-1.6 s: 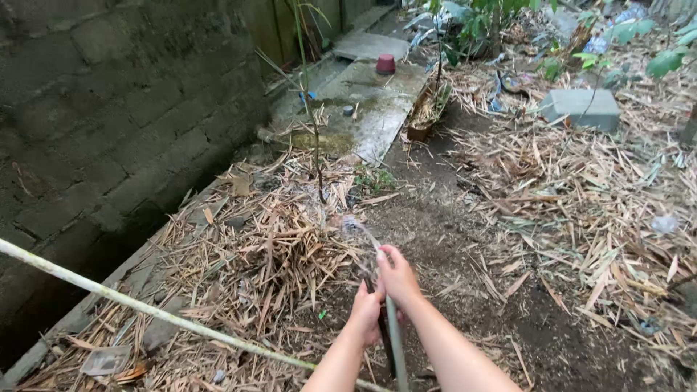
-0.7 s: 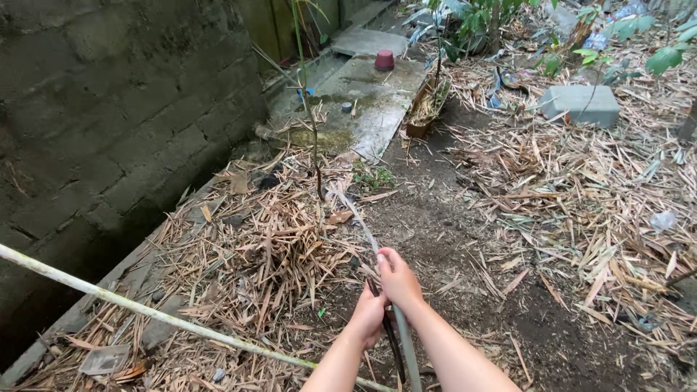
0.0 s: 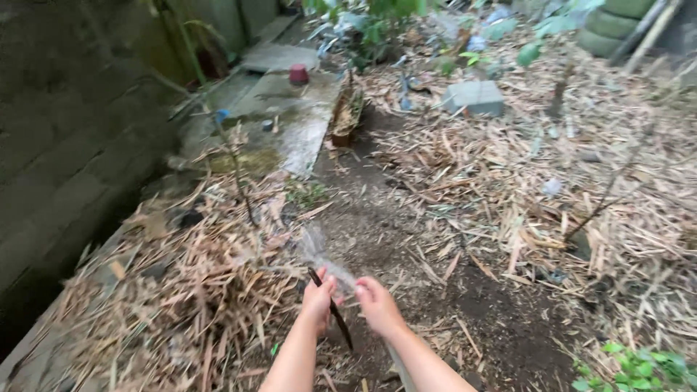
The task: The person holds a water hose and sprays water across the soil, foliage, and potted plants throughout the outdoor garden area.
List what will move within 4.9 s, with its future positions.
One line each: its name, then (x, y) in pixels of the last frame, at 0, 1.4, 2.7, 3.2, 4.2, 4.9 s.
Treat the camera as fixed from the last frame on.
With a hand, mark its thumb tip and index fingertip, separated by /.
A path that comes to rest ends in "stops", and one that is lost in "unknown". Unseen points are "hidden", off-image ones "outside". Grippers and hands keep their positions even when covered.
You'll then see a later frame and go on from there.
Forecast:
pale garden hose: (400, 368) (465, 357) outside outside outside (662, 305)
thin dark stick-like tool: (333, 310) (359, 296) (434, 324) (453, 354) (520, 273) (507, 241)
left hand: (331, 279)/(323, 268) (365, 260)/(366, 255) (457, 294)/(458, 290) (483, 330)/(485, 327) (554, 249)/(558, 246) (540, 218)/(545, 217)
right hand: (359, 289)/(355, 285) (427, 278)/(426, 276) (509, 364)/(503, 366) outside outside (649, 298)/(643, 298)

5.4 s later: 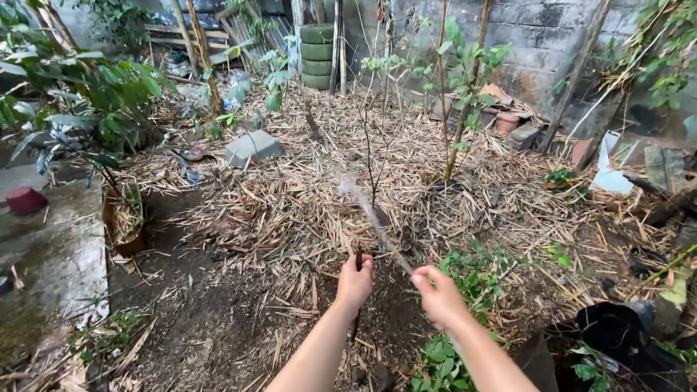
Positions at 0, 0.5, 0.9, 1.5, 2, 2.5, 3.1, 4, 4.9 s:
pale garden hose: (418, 279) (371, 302) (352, 304) (392, 273) (439, 282) (440, 279) (445, 288) (447, 297) (444, 288)
thin dark stick-like tool: (357, 299) (348, 327) (332, 333) (341, 320) (351, 278) (360, 269) (359, 269) (358, 276) (362, 275)
left hand: (369, 262)/(371, 261) (352, 286)/(349, 287) (329, 284)/(328, 287) (338, 278)/(333, 280) (357, 270)/(352, 268) (369, 260)/(370, 261) (368, 261)/(370, 261) (368, 275)/(369, 272) (372, 271)/(373, 270)
right hand: (415, 278)/(411, 280) (371, 304)/(367, 306) (352, 306)/(352, 308) (392, 278)/(388, 283) (439, 286)/(437, 287) (443, 282)/(440, 284) (448, 290)/(447, 295) (447, 300)/(445, 302) (443, 292)/(442, 294)

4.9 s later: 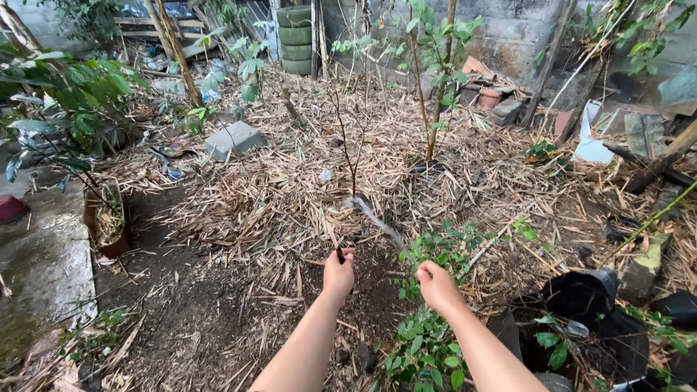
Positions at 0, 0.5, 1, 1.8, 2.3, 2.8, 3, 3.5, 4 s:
pale garden hose: (420, 268) (418, 270) (402, 279) (394, 290) (389, 288) (385, 291) (380, 292) (398, 286) (365, 307)
thin dark stick-like tool: (341, 259) (340, 262) (384, 269) (423, 310) (422, 310) (413, 312) (394, 310) (359, 299) (340, 283)
left hand: (350, 255)/(352, 253) (349, 260)/(350, 258) (392, 271)/(394, 265) (432, 327)/(429, 320) (428, 327)/(426, 318) (432, 349)/(424, 327) (424, 328)/(422, 320) (376, 294)/(366, 310) (360, 289)/(349, 291)
right hand: (419, 271)/(419, 274) (416, 273)/(416, 276) (404, 286)/(402, 288) (391, 299)/(410, 301) (392, 298)/(411, 308) (378, 301)/(400, 303) (395, 313)/(399, 324) (398, 289)/(397, 286) (368, 314)/(368, 313)

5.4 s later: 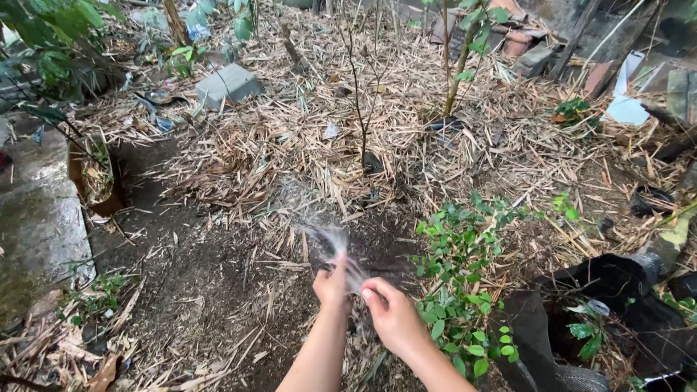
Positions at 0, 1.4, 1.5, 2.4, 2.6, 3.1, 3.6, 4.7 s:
pale garden hose: (363, 290) (381, 289) (378, 294) outside outside outside outside outside
thin dark stick-like tool: (346, 265) (351, 259) (349, 262) (391, 260) (393, 261) (427, 273) (521, 314) (685, 358)
left hand: (344, 257)/(341, 262) (329, 267)/(339, 271) (332, 268)/(343, 270) (404, 257)/(402, 251) (404, 259)/(402, 254) (433, 270)/(432, 267) (535, 319)/(534, 317) outside
right hand: (366, 293)/(365, 291) (385, 295)/(379, 290) (381, 299)/(377, 295) (430, 269)/(424, 264) (422, 265)/(418, 260) (521, 302)/(516, 297) outside outside

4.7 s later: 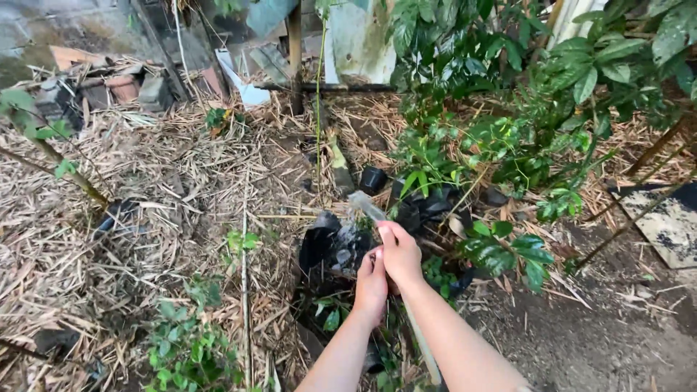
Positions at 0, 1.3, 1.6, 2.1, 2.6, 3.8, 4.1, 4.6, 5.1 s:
pale garden hose: (423, 343) (260, 272) (243, 291) (243, 319) (261, 323) (308, 364) outside outside outside
thin dark stick-like tool: (374, 261) (263, 293) (248, 313) (247, 334) (237, 366) outside outside outside outside
left hand: (382, 252)/(392, 251) (247, 264)/(217, 256) (225, 281)/(192, 278) (202, 301)/(155, 332) (222, 322)/(201, 305) (145, 388)/(145, 379) outside outside outside
right hand: (386, 229)/(381, 224) (198, 222)/(209, 239) (167, 242)/(164, 251) (151, 280)/(158, 299) (200, 307)/(185, 304) (193, 325)/(187, 329) (162, 368)/(160, 372) outside outside

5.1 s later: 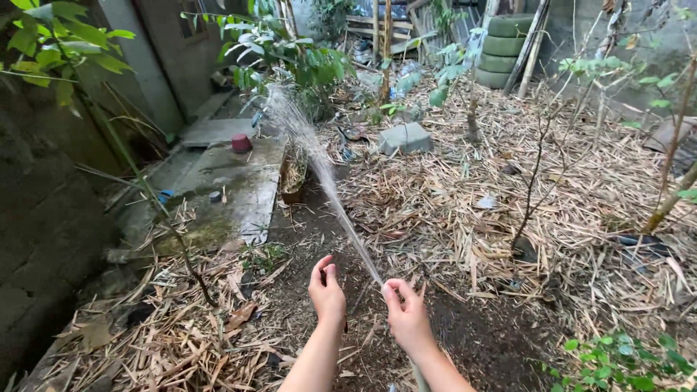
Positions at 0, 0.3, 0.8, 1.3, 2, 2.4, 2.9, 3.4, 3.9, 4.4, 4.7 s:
pale garden hose: (419, 377) (417, 371) (424, 380) (422, 389) outside outside outside outside outside outside outside
thin dark stick-like tool: (333, 296) (334, 291) (341, 296) (338, 294) (295, 315) (297, 327) (298, 318) (311, 312) (305, 318) (306, 321) (301, 327)
left hand: (331, 264)/(331, 257) (330, 258)/(330, 251) (339, 261)/(340, 256) (335, 262)/(337, 256) (277, 283)/(277, 278) (276, 295)/(275, 287) (278, 288)/(278, 280) (290, 281)/(288, 272) (283, 287)/(283, 279) (281, 290)/(280, 281) (275, 295)/(276, 286)
right hand: (386, 288)/(382, 289) (387, 281)/(383, 284) (394, 280)/(389, 281) (390, 289)/(385, 289) (361, 316)/(357, 314) (350, 316)/(344, 316) (343, 295)/(338, 296) (344, 282)/(340, 283) (351, 279)/(348, 283) (340, 293)/(338, 295) (344, 292)/(341, 293)

